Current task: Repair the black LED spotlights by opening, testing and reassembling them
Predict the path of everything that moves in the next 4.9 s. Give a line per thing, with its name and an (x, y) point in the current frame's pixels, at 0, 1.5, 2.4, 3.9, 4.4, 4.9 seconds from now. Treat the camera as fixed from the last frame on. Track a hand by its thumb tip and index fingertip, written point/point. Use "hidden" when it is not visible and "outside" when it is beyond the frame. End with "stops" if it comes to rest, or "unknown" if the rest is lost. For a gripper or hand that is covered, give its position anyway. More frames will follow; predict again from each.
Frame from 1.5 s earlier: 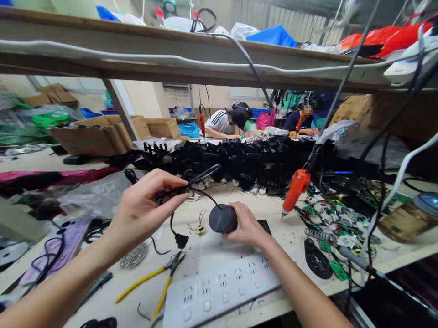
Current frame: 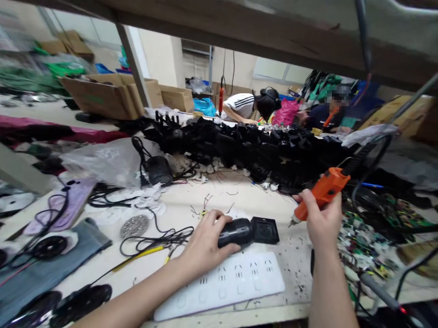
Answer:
black LED spotlight housing: (234, 233) (242, 234) (241, 234) (223, 236) (221, 237) (230, 224)
orange electric screwdriver: hidden (296, 226) (267, 197) (263, 232) (250, 230) (285, 216)
left hand: (236, 246)/(234, 226) (246, 244)/(242, 228) (248, 246)/(244, 225) (228, 254)/(223, 233) (230, 254)/(221, 234) (232, 241)/(220, 220)

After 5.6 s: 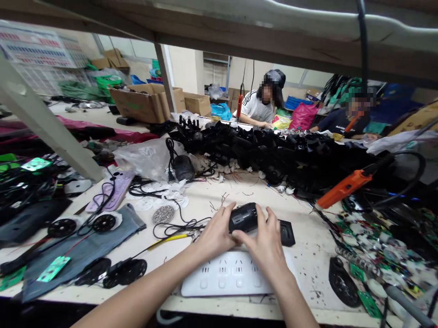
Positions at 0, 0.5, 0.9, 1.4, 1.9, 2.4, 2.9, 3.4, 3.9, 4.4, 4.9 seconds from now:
black LED spotlight housing: (243, 219) (244, 218) (244, 218) (244, 218) (244, 215) (224, 177) (200, 132) (227, 191) (240, 255) (243, 261) (243, 273)
curved black spotlight cover: hidden hidden hidden (278, 205) (286, 209) stops
black power cord with plug: (179, 228) (179, 228) (179, 228) (179, 228) (209, 231) (191, 223) (163, 211) (287, 310) (309, 326) (303, 325) (301, 322)
white LED and motor module: hidden hidden hidden (245, 217) (244, 214) (225, 176) (200, 132) (228, 192) (241, 253) (244, 254) (245, 266)
left hand: (241, 242)/(237, 204) (236, 239)/(236, 214) (236, 236)/(235, 213) (242, 212)/(235, 209) (242, 206)/(235, 215) (212, 170)/(226, 181) (175, 124)/(199, 133) (210, 186)/(224, 185) (230, 249)/(237, 248) (237, 255)/(247, 258) (235, 270)/(247, 274)
right hand: (241, 227)/(258, 206) (236, 227)/(251, 202) (242, 221)/(258, 198) (274, 206)/(285, 194) (253, 228)/(248, 228) (230, 209)/(226, 204) (133, 265)/(130, 271) (294, 274)/(282, 269) (295, 269)/(286, 269) (290, 268)/(283, 269) (291, 269)/(283, 267)

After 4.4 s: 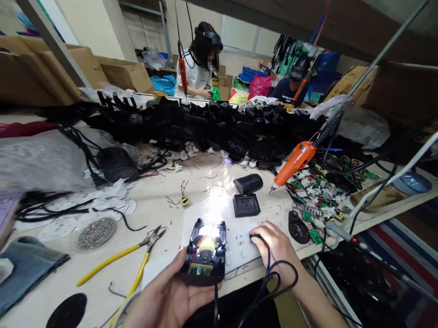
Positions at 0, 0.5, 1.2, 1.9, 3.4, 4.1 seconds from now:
black LED spotlight housing: (207, 251) (209, 263) (270, 317) (274, 290) (278, 290) (278, 290)
black power cord with plug: (270, 278) (269, 276) (275, 275) (236, 251) (233, 253) (234, 254)
white LED and motor module: (207, 244) (210, 254) (272, 314) (277, 288) stops
left hand: (197, 250)/(212, 245) (198, 266)/(215, 260) (267, 303)/(269, 311) (267, 289)/(271, 289) (276, 293)/(280, 293) (277, 292)/(280, 293)
right hand: (256, 236)/(250, 239) (256, 237)/(249, 238) (320, 286)/(307, 271) outside outside (257, 327)/outside

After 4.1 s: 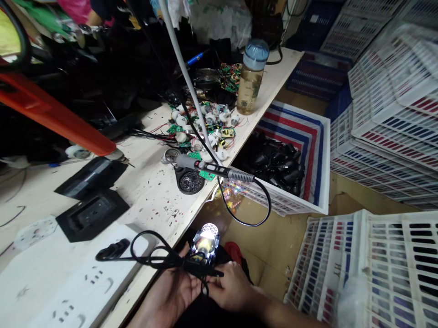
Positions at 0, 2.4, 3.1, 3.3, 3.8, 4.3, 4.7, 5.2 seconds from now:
black power cord with plug: (157, 255) (172, 266) (130, 305) (137, 296) (145, 284) (144, 288) stops
white LED and motor module: (205, 244) outside outside outside outside outside outside outside
left hand: (200, 254)/(207, 248) outside outside outside outside outside outside outside
right hand: (203, 289)/(206, 292) (199, 264)/(213, 269) (110, 262)/(101, 255) (111, 260)/(119, 256) (115, 237)/(129, 233) outside outside outside

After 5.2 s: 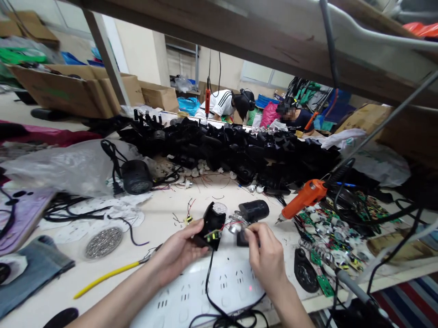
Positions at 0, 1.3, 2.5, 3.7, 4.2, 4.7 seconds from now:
black LED spotlight housing: (211, 227) (198, 214) stops
orange electric screwdriver: (303, 199) (308, 205) (292, 205) (295, 205) (328, 219) (331, 239)
white LED and motor module: (236, 225) (254, 233) (256, 234) (256, 232) (258, 232) (256, 237)
round black pattern disc: hidden (257, 234) (257, 234) (257, 233) (257, 231) (192, 281)
left hand: (206, 223)/(209, 221) (256, 250)/(256, 233) (254, 246)/(256, 234) (259, 251)/(260, 227) (260, 248)/(260, 228) (195, 310)/(200, 271)
right hand: (251, 232)/(247, 237) (344, 209)/(289, 187) (316, 207)/(273, 199) (323, 214)/(273, 200) (368, 233)/(295, 202) (369, 259)/(305, 223)

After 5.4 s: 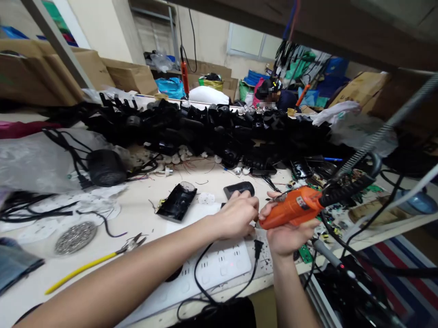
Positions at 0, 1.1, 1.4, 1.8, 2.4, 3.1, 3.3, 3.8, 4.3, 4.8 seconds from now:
orange electric screwdriver: (291, 208) (283, 203) (274, 197) (272, 198) (269, 198) (267, 199) (285, 201) (266, 201) (282, 195) (277, 196)
white LED and motor module: (252, 221) (241, 211) (225, 204) (227, 198) (234, 210) (229, 215) stops
left hand: (256, 231)/(253, 226) (240, 221)/(243, 213) (224, 209)/(225, 199) (229, 202)/(229, 194) (238, 213)/(240, 206) (224, 218)/(223, 202) (217, 229)/(217, 223) (213, 231)/(217, 232) (232, 221)/(238, 210) (232, 221)/(237, 211)
right hand: (318, 215)/(273, 197) (308, 212)/(269, 192) (296, 206)/(261, 188) (294, 206)/(258, 190) (290, 204)/(257, 191) (291, 205)/(254, 190) (312, 209)/(265, 188) (287, 209)/(246, 190) (307, 203)/(262, 185) (299, 201)/(257, 184)

